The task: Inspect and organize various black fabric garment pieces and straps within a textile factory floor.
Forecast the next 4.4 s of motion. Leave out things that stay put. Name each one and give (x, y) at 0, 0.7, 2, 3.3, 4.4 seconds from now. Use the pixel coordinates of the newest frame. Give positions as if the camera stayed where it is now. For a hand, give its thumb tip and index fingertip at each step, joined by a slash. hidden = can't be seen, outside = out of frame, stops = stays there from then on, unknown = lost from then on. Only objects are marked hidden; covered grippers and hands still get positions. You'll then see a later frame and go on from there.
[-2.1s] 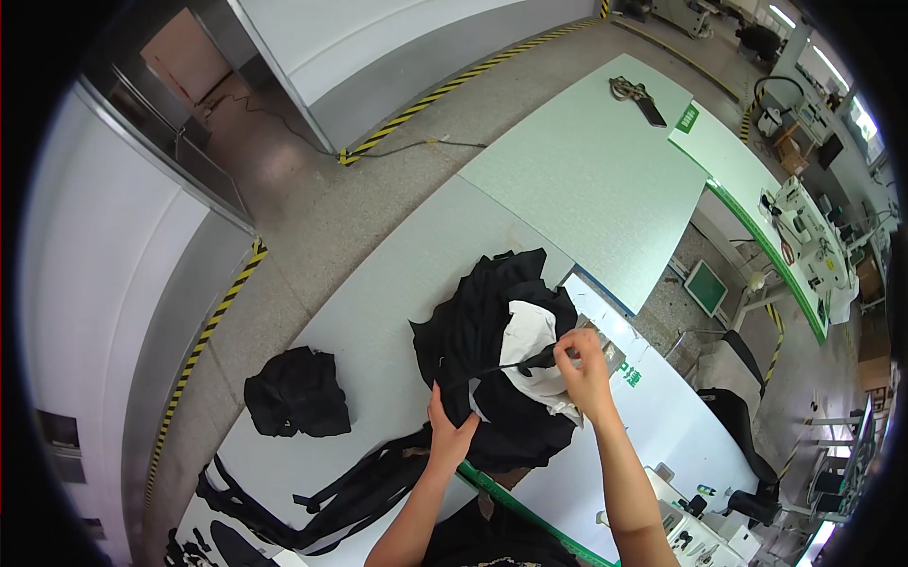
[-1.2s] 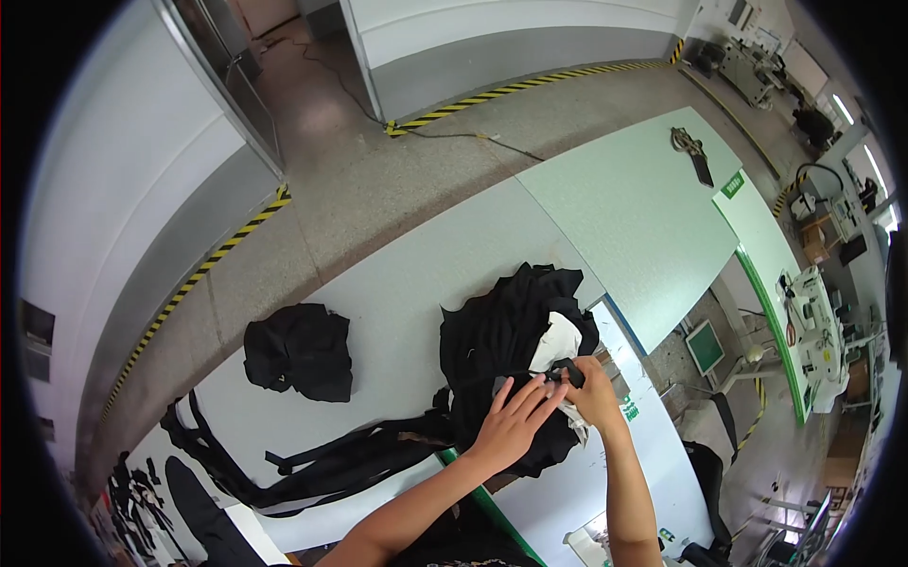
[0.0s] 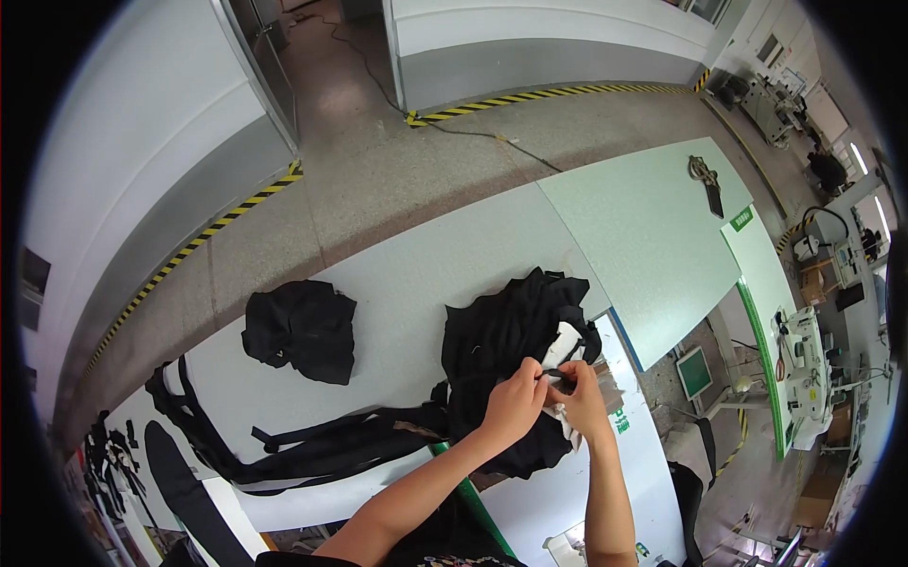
large stack of black fabric pieces: (511, 354) (515, 370) (560, 379) (552, 371) (573, 380)
thin black tie strap: (556, 376) (530, 375) (575, 407) (589, 396) (612, 369)
crumpled white paper: (563, 350) (563, 350) (641, 416) (517, 397) (578, 415)
left hand: (547, 382)/(538, 379) (469, 389)/(466, 378) (525, 389)/(529, 373) (574, 413)/(560, 375) (579, 387)/(589, 369)
right hand: (552, 388)/(566, 371) (565, 385)/(564, 373) (599, 390)/(592, 376) (564, 360)/(560, 351) (662, 441)/(655, 432)

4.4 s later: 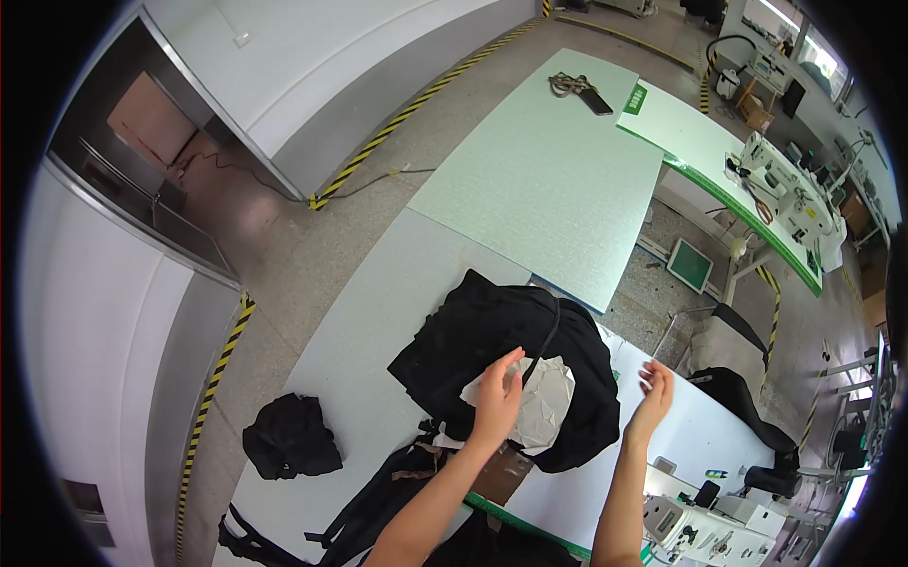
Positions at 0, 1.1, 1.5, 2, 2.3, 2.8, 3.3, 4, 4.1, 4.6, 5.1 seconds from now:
large stack of black fabric pieces: (504, 366) (504, 366) (504, 366) (504, 366) (504, 366) (504, 366) (504, 366) (504, 366) (504, 366) (504, 366) (525, 372)
thin black tie strap: (548, 340) (541, 349) (519, 325) (513, 334) (478, 294) (504, 405) (395, 173) (458, 217) stops
crumpled white paper: (536, 401) (557, 394) (552, 394) (554, 394) (557, 390) (557, 390) (555, 398) (569, 406) (572, 409) (631, 426) (630, 437)
left hand: (523, 376)/(523, 353) (514, 398)/(510, 406) (524, 354)/(541, 341) (522, 375)/(532, 374) (496, 319)/(505, 334) (482, 490)/(508, 474) (337, 114)/(340, 123) (520, 384)/(525, 334) (517, 387)/(525, 333) (512, 387)/(523, 330) (508, 377)/(512, 320)
right hand: (655, 374)/(643, 369) (591, 378)/(598, 383) (588, 375)/(597, 380) (585, 375)/(595, 381) (586, 372)/(596, 377) (583, 372)/(593, 378) (578, 378)/(587, 385) (574, 398)/(590, 394) (579, 396)/(588, 395) (648, 423)/(642, 427) (571, 449)/(620, 423)

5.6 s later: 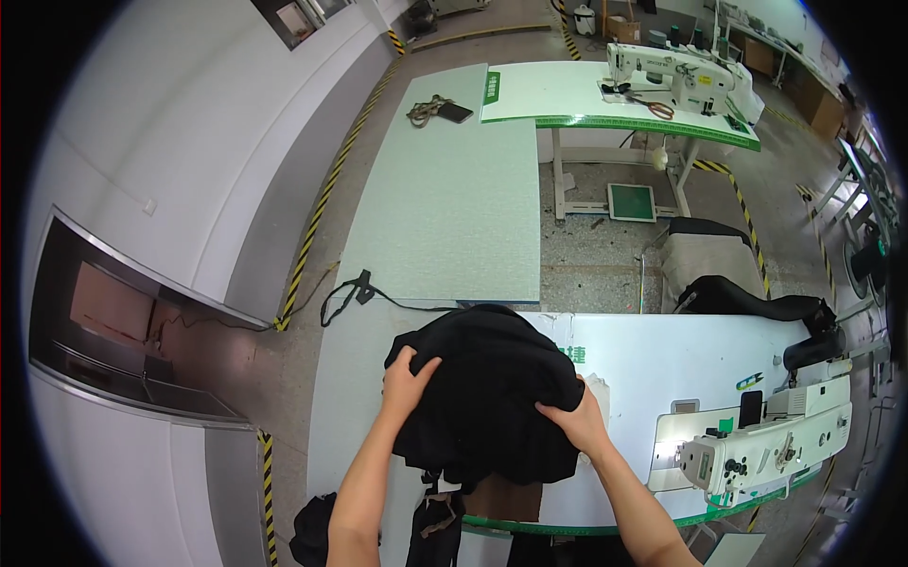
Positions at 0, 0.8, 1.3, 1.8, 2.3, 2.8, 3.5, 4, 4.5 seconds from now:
large stack of black fabric pieces: (482, 394) (473, 384) (484, 397) (468, 413) stops
crumpled white paper: (597, 400) (597, 400) (597, 400) (597, 400) (608, 453) (582, 528) outside (451, 547) (426, 512)
left hand: (436, 361)/(415, 357) (414, 343)/(420, 346) (414, 315)/(412, 299) (474, 342)/(468, 316) (554, 489)/(562, 481) (570, 506)/(576, 485) (540, 518)/(537, 492) (445, 532)/(445, 506) (442, 520)/(457, 502)
right hand: (536, 407)/(557, 380) (530, 356)/(531, 341) (538, 369)/(549, 355) (597, 400)/(594, 395) (609, 484)/(614, 469) (641, 502)/(628, 487) (675, 476)/(642, 465) (584, 442)/(573, 437) (450, 301)/(458, 295)

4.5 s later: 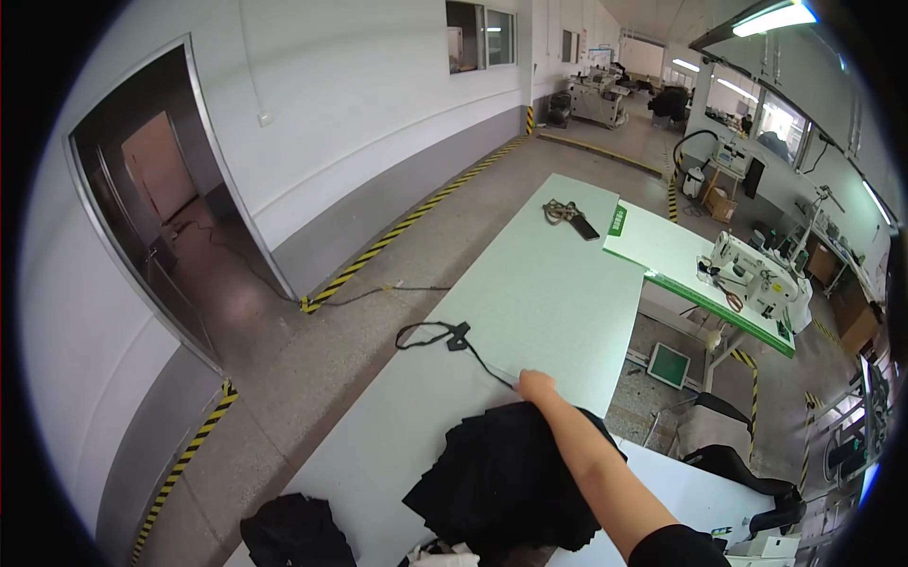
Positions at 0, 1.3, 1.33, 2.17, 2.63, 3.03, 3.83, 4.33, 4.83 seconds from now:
thin black tie strap: (461, 339) hidden hidden hidden hidden outside outside outside outside
crumpled white paper: (443, 557) (630, 500) (645, 510) outside hidden outside outside outside outside
left hand: outside/(440, 557) (603, 442)/(614, 457) (616, 448)/(628, 460) (715, 552)/(712, 562) outside outside outside outside outside

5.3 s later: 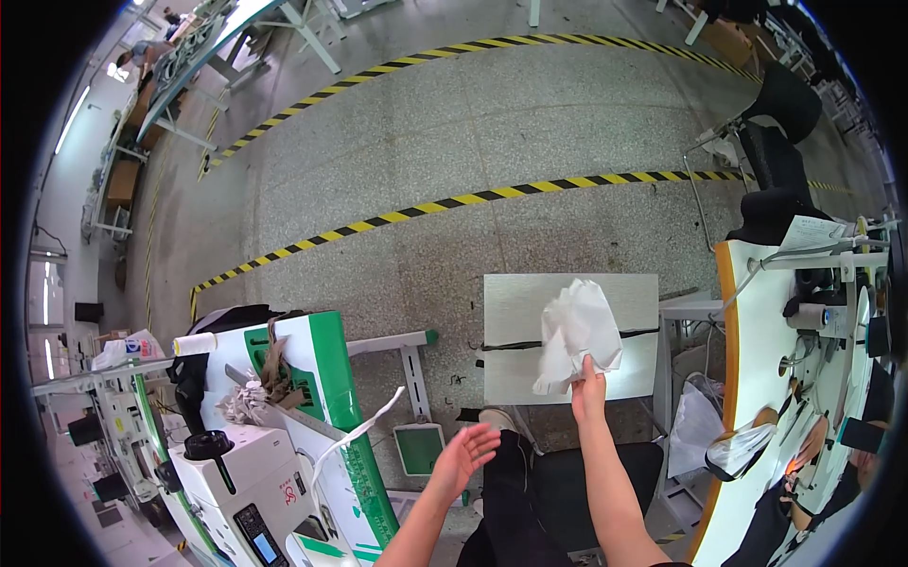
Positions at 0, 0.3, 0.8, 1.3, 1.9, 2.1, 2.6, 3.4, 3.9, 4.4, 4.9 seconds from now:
crumpled white paper: (579, 333) (580, 345) (570, 351) (570, 351) (570, 351) (570, 351) (570, 351) hidden hidden hidden hidden
left hand: (464, 430)/(489, 427) (476, 498)/(488, 497) (491, 506)/(495, 503) (472, 457)/(474, 452) (460, 491)/(462, 483) (464, 550)/(466, 536) outside unknown
right hand: (588, 359)/(584, 352) (593, 369)/(593, 362) (566, 462)/(572, 441) (564, 454)/(570, 428) (535, 411)/(538, 405) (501, 440)/(499, 432) outside outside outside outside outside

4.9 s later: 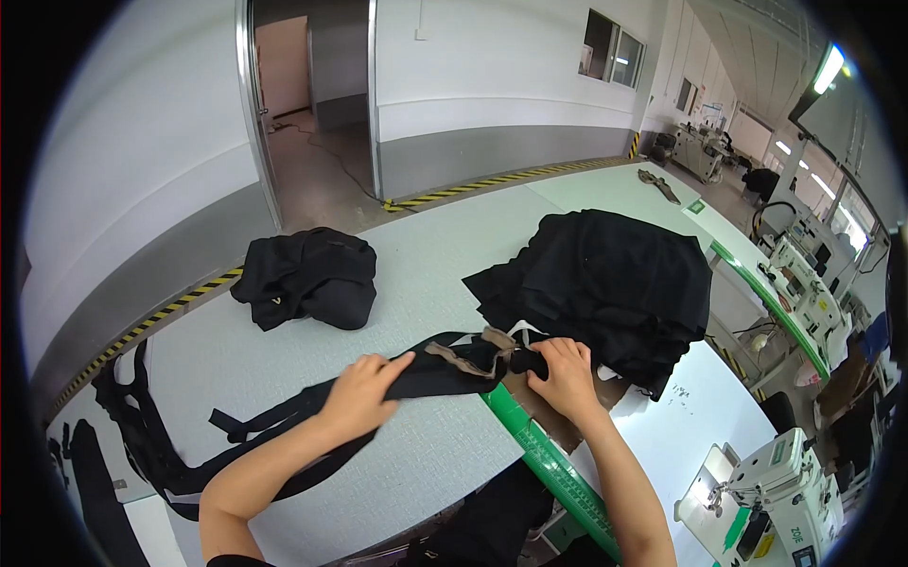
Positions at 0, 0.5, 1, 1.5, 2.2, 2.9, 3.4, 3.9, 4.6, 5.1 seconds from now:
bundle of long black fabric strips: (312, 411) (295, 377) (306, 370) (293, 383) (293, 379) (295, 381) (292, 381) (291, 383) (304, 388) (305, 391)
brown fabric tie: (492, 352) (432, 357) (366, 352) (426, 364) (446, 373) (368, 367) (438, 382) (442, 381) (455, 370) (474, 359)
left hand: (391, 400)/(405, 356) (403, 395)/(418, 345) (441, 376)/(456, 358) (437, 383)/(429, 350) (451, 388)/(449, 370) (462, 364)/(452, 370) (451, 354)/(453, 355) (447, 397)/(456, 374) (466, 386)/(463, 352) (472, 380)/(462, 344)
right hand: (534, 373)/(537, 349) (542, 371)/(537, 362) (486, 385)/(491, 369) (498, 405)/(497, 393) (510, 367)/(510, 356) (501, 389)/(502, 379) (505, 395)/(503, 385) (475, 403)/(479, 382) (473, 380)/(473, 368) (496, 350)/(497, 344)

